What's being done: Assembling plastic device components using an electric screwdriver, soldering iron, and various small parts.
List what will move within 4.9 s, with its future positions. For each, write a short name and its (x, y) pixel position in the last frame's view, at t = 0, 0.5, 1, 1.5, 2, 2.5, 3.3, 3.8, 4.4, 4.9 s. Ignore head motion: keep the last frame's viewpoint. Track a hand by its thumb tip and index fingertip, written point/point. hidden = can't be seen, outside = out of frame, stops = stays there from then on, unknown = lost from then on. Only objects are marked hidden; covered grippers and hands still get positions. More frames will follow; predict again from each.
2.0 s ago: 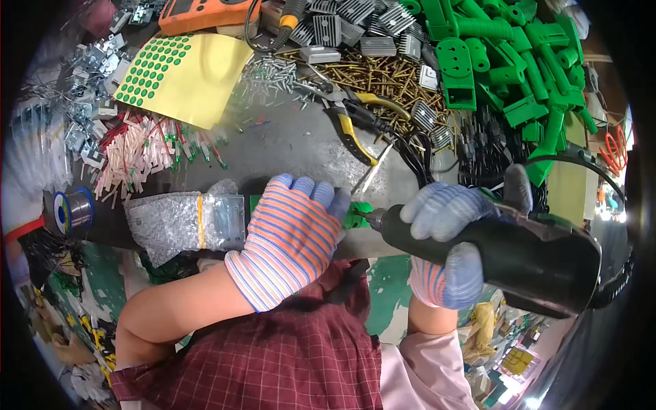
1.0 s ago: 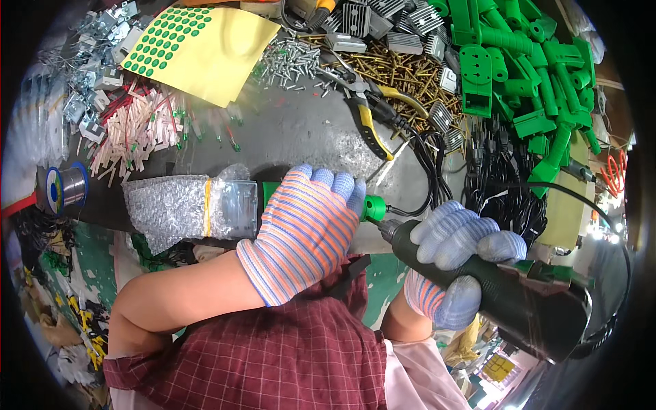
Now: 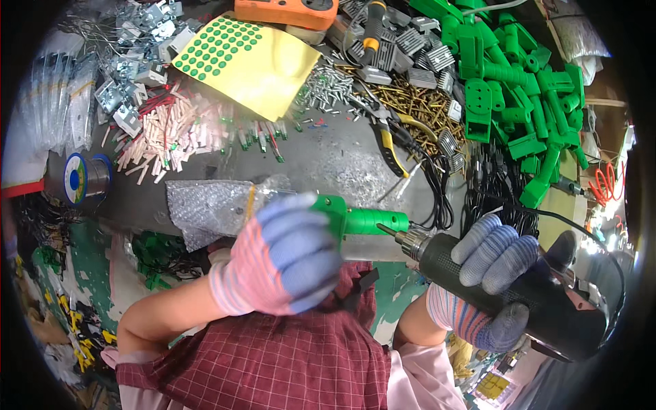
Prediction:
dark electric screwdriver: (497, 289) (450, 219) (429, 205) (484, 280) (466, 316) (478, 315) (394, 341) (471, 295) (472, 244) (442, 218)
assembled green tool with bubble-wrapped plate: (324, 217) (318, 220) (322, 225) (324, 189) (334, 185) (334, 186) (334, 181) (338, 207) (317, 220) (308, 222)
left hand: (336, 276)/(338, 252) (309, 285)/(321, 273) (312, 288)/(324, 273) (323, 252)/(334, 239) (308, 205)/(337, 170) (315, 207)/(319, 148) (315, 200)/(320, 143) (313, 224)/(322, 171) (298, 246)/(310, 191) (291, 248)/(305, 193)
right hand: (501, 274)/(466, 259) (444, 258)/(433, 195) (380, 280)/(417, 175) (500, 290)/(484, 178) (432, 311)/(479, 219) (443, 274)/(407, 256) (369, 340)/(393, 282) (421, 280)/(390, 204) (526, 239)/(511, 186) (489, 208)/(477, 198)

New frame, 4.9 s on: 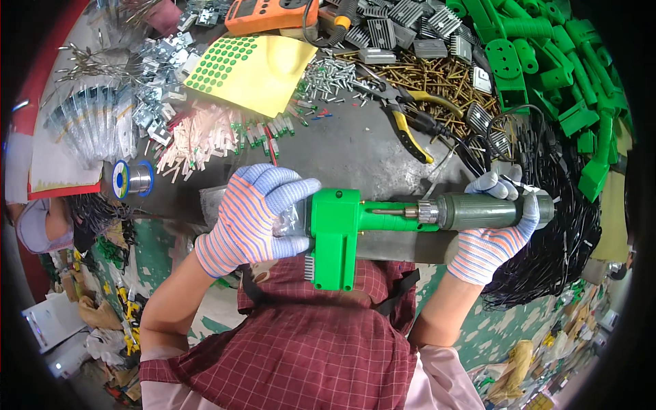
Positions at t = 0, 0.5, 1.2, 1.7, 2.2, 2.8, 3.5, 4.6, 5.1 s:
dark electric screwdriver: (480, 211) (475, 204) (481, 204) (490, 225) (477, 243) (472, 240) (475, 243) (526, 177) (520, 185)
assembled green tool with bubble-wrapped plate: (320, 215) (319, 213) (317, 209) (314, 215) (318, 214) (314, 209) (307, 211) (322, 242) (322, 242)
yellow sheet of green stickers: (252, 73) (252, 73) (252, 73) (252, 73) (252, 73) (252, 73) (252, 73) (251, 94) (301, 115)
left hand: (305, 243)/(314, 185) (301, 238)/(315, 187) (310, 229)/(320, 186) (304, 243)/(310, 182) (308, 243)/(305, 186) (313, 244)/(308, 185) (319, 242)/(309, 186) (222, 117)/(225, 96) (217, 179)/(197, 132)
right hand: (536, 196)/(521, 184) (528, 185)/(514, 169) (522, 179)/(516, 178) (545, 213)/(530, 177) (533, 238)/(523, 201) (523, 228)/(518, 200) (525, 237)/(519, 210) (533, 199)/(552, 177) (373, 122)/(355, 68)

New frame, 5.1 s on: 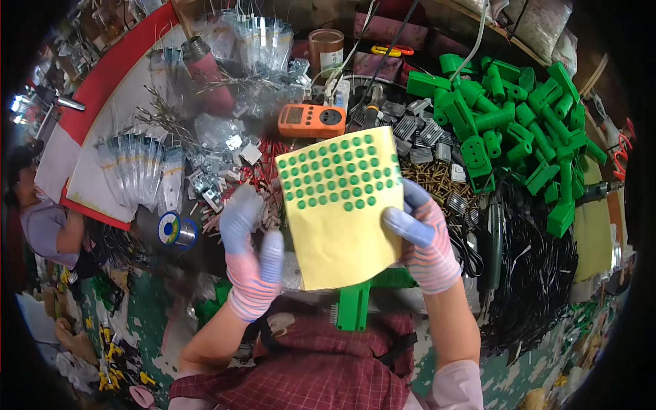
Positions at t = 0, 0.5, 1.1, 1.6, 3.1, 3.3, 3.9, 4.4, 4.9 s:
assembled green tool with bubble-wrapped plate: (352, 297) (352, 297) (352, 297) (352, 297) (378, 279) (374, 280) (342, 283) (329, 280) (331, 283)
yellow sheet of green stickers: (342, 207) (373, 215) (369, 211) (250, 197) stops
yellow-handled pliers: (407, 203) (407, 203) (407, 203) (407, 203) (407, 203) (407, 203) (405, 200) (471, 195) (436, 339)
left hand: (288, 241)/(276, 208) (345, 238)/(340, 224) (347, 250)/(341, 237) (274, 237)/(257, 204) (296, 272)/(302, 254) (290, 288)/(301, 273) (307, 298)/(294, 259) (309, 297)/(302, 262) (309, 296)/(301, 261)
right hand: (388, 213)/(376, 179) (394, 240)/(421, 216) (376, 254)/(385, 239) (369, 304)/(376, 295) (412, 289)/(428, 260) (410, 290)/(430, 263) (405, 224)/(423, 209) (515, 193)/(476, 170) (435, 338)/(456, 302)

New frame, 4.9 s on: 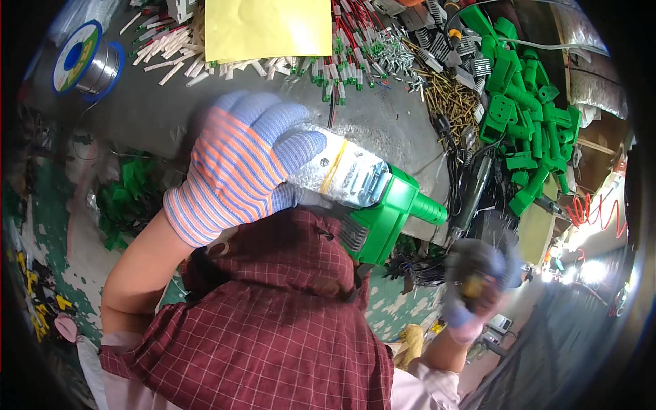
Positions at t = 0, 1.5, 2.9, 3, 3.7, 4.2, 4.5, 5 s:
assembled green tool with bubble-wrapped plate: (387, 193) (479, 232) (98, 228) (106, 213) hidden hidden hidden hidden
yellow-handled pliers: (474, 282) (410, 112) stops
bubble-wrapped metal heating plate with white wires: outside outside outside outside outside outside (101, 7) (134, 63)
left hand: (306, 198)/(309, 139) (422, 252)/(436, 206) (39, 261)/(33, 260) (59, 265)/(59, 260) (65, 145)/(58, 129) unknown
right hand: (461, 278)/(483, 246) (463, 160)/(488, 146) (365, 258)/(369, 253) (368, 262)/(371, 257) (360, 275)/(364, 272) (385, 270)/(388, 273) (378, 261)/(391, 251) (448, 140)/(449, 136)

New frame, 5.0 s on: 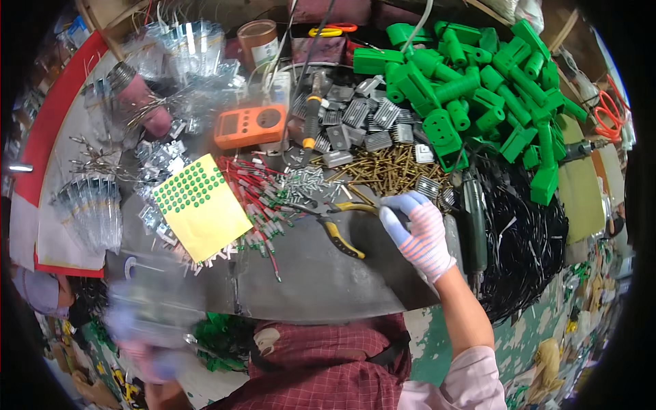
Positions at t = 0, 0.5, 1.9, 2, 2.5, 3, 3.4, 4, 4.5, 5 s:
bubble-wrapped metal heating plate with white wires: (154, 297) (284, 294) (293, 296) (293, 298) (296, 297) (289, 294) (283, 290) (288, 288) (291, 291) (327, 299)
black plastic spacer plate: hidden (355, 119) (389, 256) (388, 259) (382, 295) (352, 297) (344, 296) (342, 292) (347, 294) (347, 293)
green plastic housing half: (445, 138) (445, 138) (445, 138) (445, 138) (445, 138) (445, 138) (445, 138) (445, 138) (470, 130) (355, 279)
left hand: (118, 337)/(111, 290) (358, 339)/(363, 302) (359, 308)/(363, 300) (362, 311)/(368, 304) (365, 307)/(367, 297) (345, 322)/(341, 290) (345, 314)/(340, 271) (347, 313)/(340, 273) (350, 313)/(344, 272) (383, 327)/(367, 264)
right hand: (387, 216)/(388, 209) (355, 122)/(356, 116) (404, 266)/(404, 253) (401, 271)/(401, 258) (389, 313)/(395, 301) (353, 322)/(359, 302) (346, 314)/(349, 295) (426, 195)/(435, 174) (466, 123)/(487, 102) (362, 349)/(410, 303)

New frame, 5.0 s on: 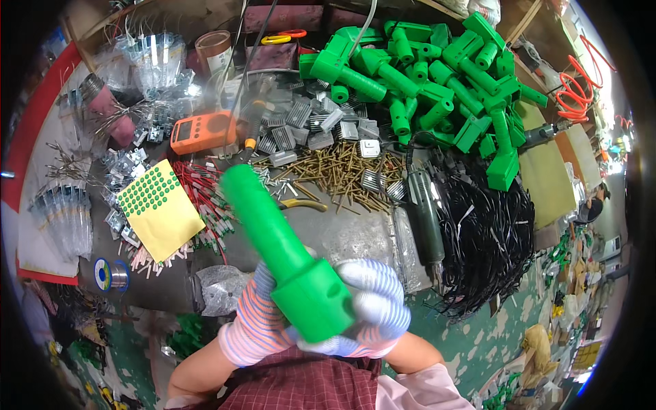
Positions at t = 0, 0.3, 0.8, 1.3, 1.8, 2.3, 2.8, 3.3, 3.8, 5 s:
green plastic housing half: (292, 272) (286, 290) (207, 256) (282, 253) (298, 266) (268, 250) (301, 253) (296, 250) (356, 270) (325, 270)
green plastic housing half: (320, 282) (320, 285) (380, 121) stops
long brass screw: hidden hidden hidden (331, 233) (296, 261) hidden hidden hidden hidden hidden
long brass screw: hidden hidden hidden hidden hidden hidden (331, 270) (295, 257) (324, 299) hidden
left hand: (323, 319)/(307, 257) (291, 344)/(279, 282) (205, 298)/(196, 266) (263, 283)/(250, 257) (272, 300)/(266, 282) (254, 291)/(240, 274) (290, 293)/(273, 274) (281, 286)/(261, 268) (304, 318)/(284, 257) (307, 310)/(294, 267)
right hand: (301, 341)/(337, 291) (324, 352)/(322, 255) (361, 179)/(355, 163) (332, 253)/(339, 234) (321, 280)/(324, 263) (348, 208)/(346, 192) (329, 279)/(335, 260) (326, 278)/(335, 255) (359, 307)/(368, 275) (304, 321)/(343, 269)

